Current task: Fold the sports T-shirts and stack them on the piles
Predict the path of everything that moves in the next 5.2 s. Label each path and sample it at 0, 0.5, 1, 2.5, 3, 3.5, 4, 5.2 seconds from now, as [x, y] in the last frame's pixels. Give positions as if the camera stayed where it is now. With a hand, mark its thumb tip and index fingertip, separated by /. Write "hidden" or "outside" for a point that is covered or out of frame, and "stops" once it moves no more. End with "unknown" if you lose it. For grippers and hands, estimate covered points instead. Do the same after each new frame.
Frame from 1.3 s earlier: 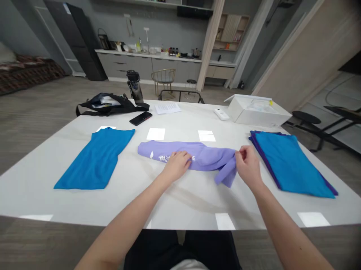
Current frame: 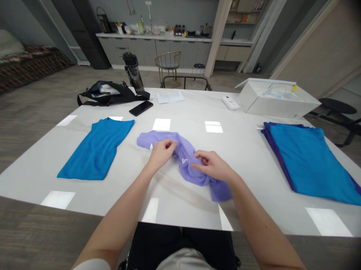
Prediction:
lavender sports T-shirt with colorful print: [184, 157] [185, 169] [184, 162] [181, 154] [188, 154] [188, 154] [191, 148] [198, 141]
left hand: [176, 144]/[175, 150] [179, 153]/[179, 154] [163, 146]/[162, 132] [164, 136]/[165, 129] [168, 138]/[168, 133] [164, 129]/[161, 127] [177, 114]/[176, 107] [197, 142]/[198, 143]
right hand: [193, 166]/[193, 162] [194, 155]/[192, 149] [187, 144]/[189, 143] [183, 145]/[184, 144] [246, 160]/[250, 161] [207, 138]/[209, 139] [222, 116]/[224, 114] [205, 142]/[199, 139]

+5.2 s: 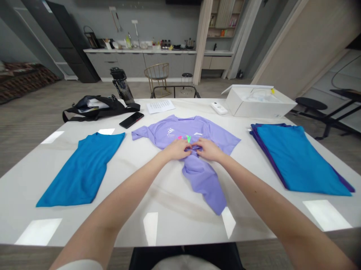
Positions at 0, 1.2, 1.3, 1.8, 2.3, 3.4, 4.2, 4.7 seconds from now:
lavender sports T-shirt with colorful print: [191, 149] [188, 158] [187, 165] [187, 169] [189, 175] stops
left hand: [190, 150]/[191, 151] [164, 193]/[170, 191] [161, 213]/[167, 208] [158, 218]/[165, 211] [125, 256]/[129, 263] [145, 233]/[145, 234] [140, 143]/[141, 139] [142, 142]/[147, 143]
right hand: [198, 149]/[192, 147] [223, 192]/[225, 193] [230, 222]/[235, 223] [213, 199]/[205, 198] unknown

